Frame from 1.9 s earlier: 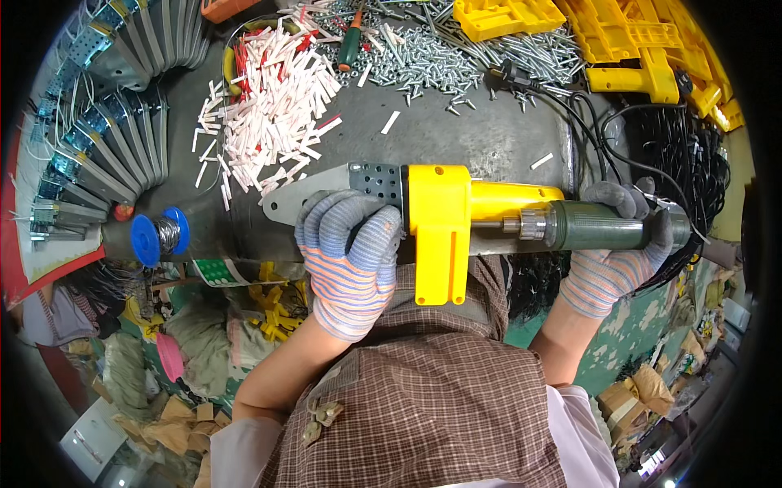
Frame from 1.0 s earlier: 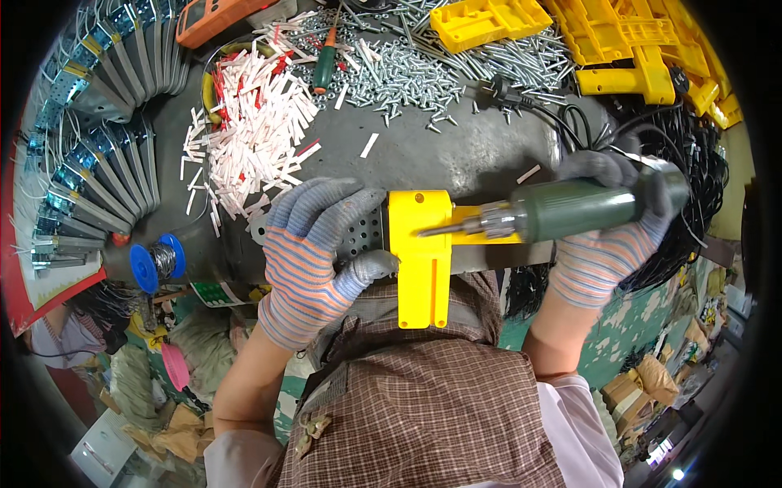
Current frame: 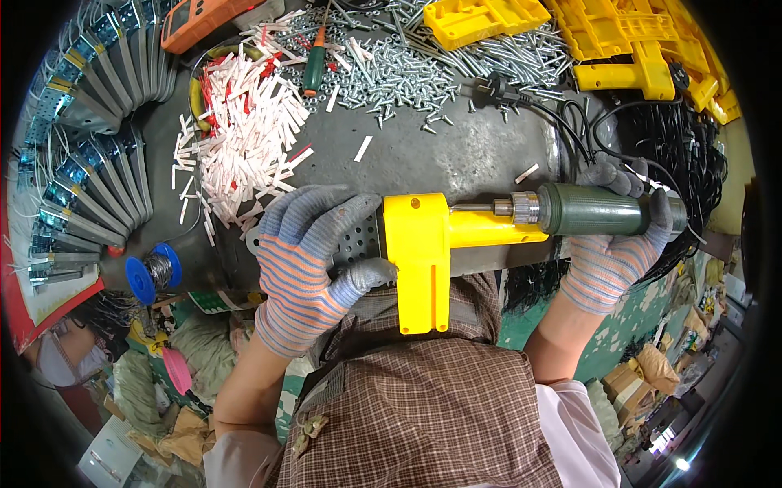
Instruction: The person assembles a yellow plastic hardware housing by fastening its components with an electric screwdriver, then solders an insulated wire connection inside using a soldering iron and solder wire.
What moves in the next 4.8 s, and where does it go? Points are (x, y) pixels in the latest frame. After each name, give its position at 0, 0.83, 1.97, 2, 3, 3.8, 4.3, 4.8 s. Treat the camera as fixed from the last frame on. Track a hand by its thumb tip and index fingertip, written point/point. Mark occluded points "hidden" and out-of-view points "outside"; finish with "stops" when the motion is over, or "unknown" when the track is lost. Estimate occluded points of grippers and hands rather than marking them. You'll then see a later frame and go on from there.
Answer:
assembled yellow pipe welder with metal plate and black cord: (418, 234) (415, 233) (414, 237) (414, 237) (412, 237) (400, 261) (395, 269) (368, 283)
dark green electric screwdriver: (589, 210) (581, 200) (580, 193) (578, 191) (580, 198) (643, 212) (614, 157) hidden
left hand: (391, 275)/(367, 204) (391, 274)/(365, 203) (347, 212)/(334, 199) (351, 231)/(339, 220) (364, 231)/(355, 216) (343, 260)/(340, 222) (285, 221)/(284, 203) (332, 296)/(339, 255)
right hand: (663, 197)/(643, 165) (654, 178)/(639, 171) (645, 168)/(628, 163) (644, 168)/(627, 162) (649, 181)/(632, 165) (705, 178)/(676, 142) (616, 183)/(634, 143) (564, 123)/(526, 106)

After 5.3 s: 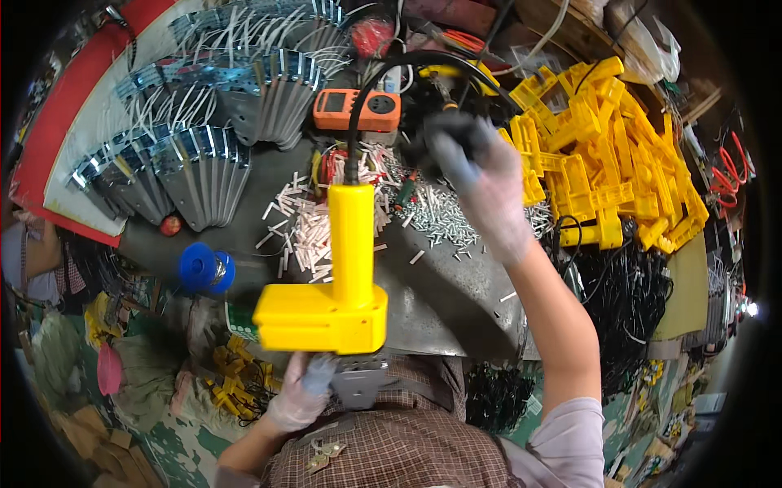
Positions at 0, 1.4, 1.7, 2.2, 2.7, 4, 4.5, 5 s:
assembled yellow pipe welder with metal plate and black cord: (348, 311) (318, 301) (318, 301) (318, 301) (318, 301) (371, 292) (229, 385) hidden
green dot sticker sheet: (242, 320) (262, 336) (261, 336) (250, 322) (248, 323) (253, 319) stops
left hand: (333, 365)/(329, 339) (252, 335)/(257, 326) (270, 348)/(277, 331) (273, 341)/(275, 318) (268, 342)/(271, 323) (425, 56)/(422, 82) unknown
right hand: (432, 143)/(427, 131) (418, 79)/(418, 68) (330, 266)/(316, 243) (275, 333)/(271, 317) (280, 327)/(271, 317) (480, 315)/(471, 308) (455, 134)/(454, 122) (525, 132)/(525, 120)

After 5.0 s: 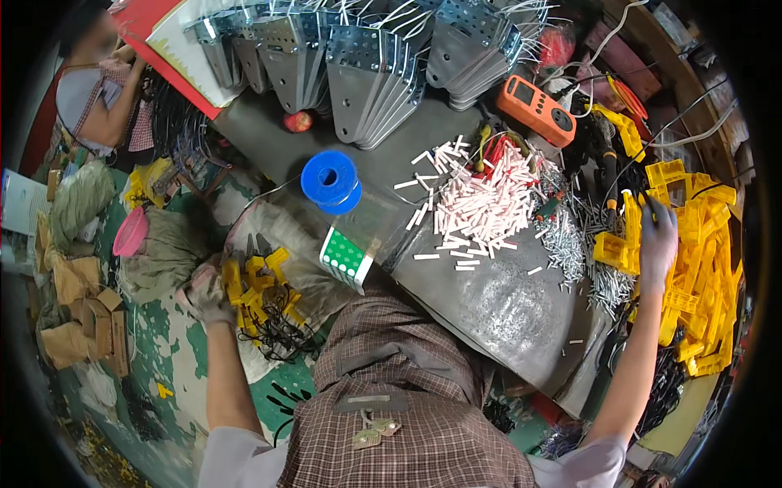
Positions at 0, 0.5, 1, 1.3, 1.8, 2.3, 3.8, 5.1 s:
grey metal heating plate with perforated bracket and white wires: hidden hidden (495, 313) (472, 304) (469, 304) (515, 326) (536, 333) (544, 340)
black plastic ring spacer: (646, 205) (589, 300) (568, 327) (564, 331) (543, 349) (509, 345) (533, 331) hidden
yellow plastic housing half: hidden hidden hidden hidden hidden hidden (717, 286) (583, 327)
left hand: (211, 273)/(208, 265) (363, 135)/(332, 112) (447, 332)/(472, 304) (506, 362)/(527, 340) (507, 354)/(521, 341) (493, 358)/(531, 330) (505, 370)/(542, 311) (542, 332)/(569, 303)
right hand: (649, 209)/(653, 199) (595, 314)/(597, 301) (569, 345)/(575, 333) (566, 348)/(572, 339) (539, 371)/(548, 370) (503, 362)/(517, 348) (727, 291)/(723, 283) (591, 359)/(605, 348)

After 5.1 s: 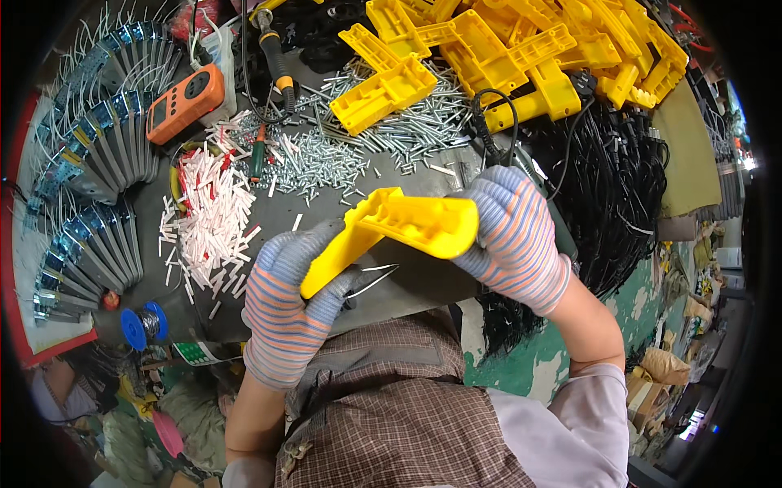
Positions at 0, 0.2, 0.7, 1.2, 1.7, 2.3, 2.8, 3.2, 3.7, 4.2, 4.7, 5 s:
dark green electric screwdriver: (525, 177) (525, 177) (525, 177) (525, 177) (525, 177) (525, 177) (525, 177) (525, 177) (553, 208) (557, 303) (520, 243) (520, 245)
grey metal heating plate with perforated bracket and white wires: (349, 287) (349, 287) (349, 287) (349, 287) (349, 287) (349, 287) (325, 298) (332, 300) (328, 297) (326, 299) stops
yellow plastic housing half: (385, 226) (387, 241) (373, 257) (332, 208) (376, 214) (441, 226) (378, 246) (377, 250) (371, 248) (369, 248) stops
left hand: (345, 277)/(330, 229) (357, 297)/(340, 248) (339, 306)/(312, 265) (319, 262)/(286, 231) (372, 275)/(333, 238) (361, 329)/(303, 242) (373, 316)/(328, 252) (364, 308)/(332, 254) (361, 307)/(329, 257) (365, 302)/(329, 252) (366, 308)/(331, 257) unknown
right hand: (443, 240)/(447, 211) (429, 255)/(426, 240) (410, 257)/(413, 218) (457, 164)/(452, 150) (383, 233)/(395, 189) (444, 289)/(448, 234) (386, 280)/(387, 235) (501, 249)/(503, 218) (545, 222)/(576, 178) (643, 265)/(595, 213) (590, 210)/(565, 179) (586, 212)/(558, 176)

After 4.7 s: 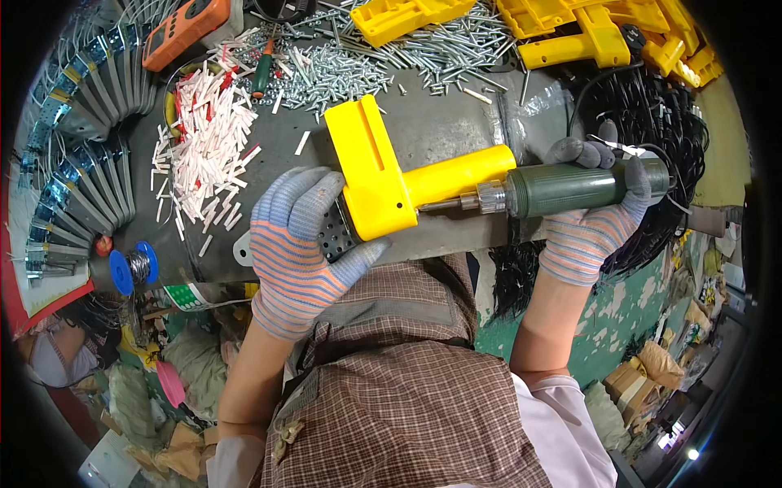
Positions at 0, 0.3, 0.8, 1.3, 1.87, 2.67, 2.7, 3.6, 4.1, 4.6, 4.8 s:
dark green electric screwdriver: (565, 189) (564, 190) (561, 184) (559, 202) (560, 201) (565, 197) (564, 198) (559, 206) (558, 207) (562, 174) (558, 166)
grey metal heating plate with perforated bracket and white wires: (328, 237) (329, 236) (330, 236) (302, 230) (307, 227) (310, 209) (310, 209) (308, 210) (304, 205) (319, 225) (318, 227)
black plastic ring spacer: (347, 218) (348, 219) (351, 220) (365, 218) (364, 214) (365, 205) (366, 206) (364, 210) (358, 210) (352, 222) (351, 224)
yellow plastic housing half: (384, 179) (384, 180) (385, 180) (404, 188) (405, 187) (404, 185) (404, 185) (403, 187) (397, 190) (391, 193) (390, 194)
right hand: (640, 167)/(615, 129) (638, 168)/(606, 124) (632, 162)/(601, 126) (631, 180)/(598, 133) (635, 180)/(601, 133) (640, 180)/(605, 129) (641, 180)/(605, 129) (644, 193)/(615, 154) (649, 198)/(617, 146) (644, 163)/(609, 113) (640, 149)/(602, 103)

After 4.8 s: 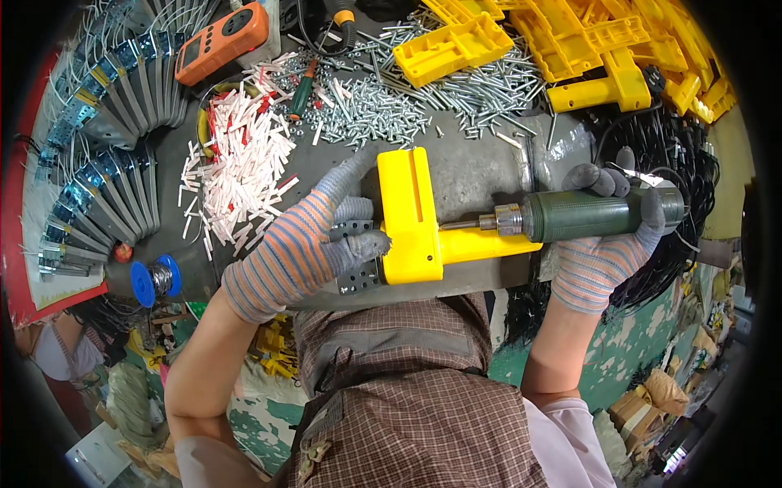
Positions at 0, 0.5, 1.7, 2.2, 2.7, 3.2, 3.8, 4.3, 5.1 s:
dark green electric screwdriver: (579, 213) (573, 209) (570, 206) (571, 205) (575, 206) (575, 209) (578, 216) (577, 206) (571, 177)
grey metal heating plate with perforated bracket and white wires: (347, 259) (350, 262) (331, 258) (331, 258) (331, 258) (346, 255) (345, 256) (340, 254) (320, 296)
black plastic ring spacer: (381, 259) (385, 261) (386, 252) (386, 252) (386, 252) (388, 254) (387, 254) (388, 250) (371, 297)
yellow plastic housing half: (420, 232) (424, 234) (426, 233) (426, 233) (426, 233) (428, 235) (428, 236) (427, 232) (455, 277)
left hand: (385, 242)/(369, 157) (387, 250)/(362, 152) (295, 145)/(297, 129) (304, 153)/(307, 136) (337, 244)/(328, 232) (355, 252)/(351, 241) (358, 252)/(357, 237) (358, 254)/(364, 229) (337, 322)/(338, 285)
right hand: (654, 197)/(622, 149) (638, 181)/(609, 148) (640, 173)/(609, 142) (639, 174)/(610, 149) (641, 178)/(607, 146) (646, 183)/(612, 149) (649, 194)/(624, 168) (645, 185)/(620, 163) (556, 284)/(569, 224)

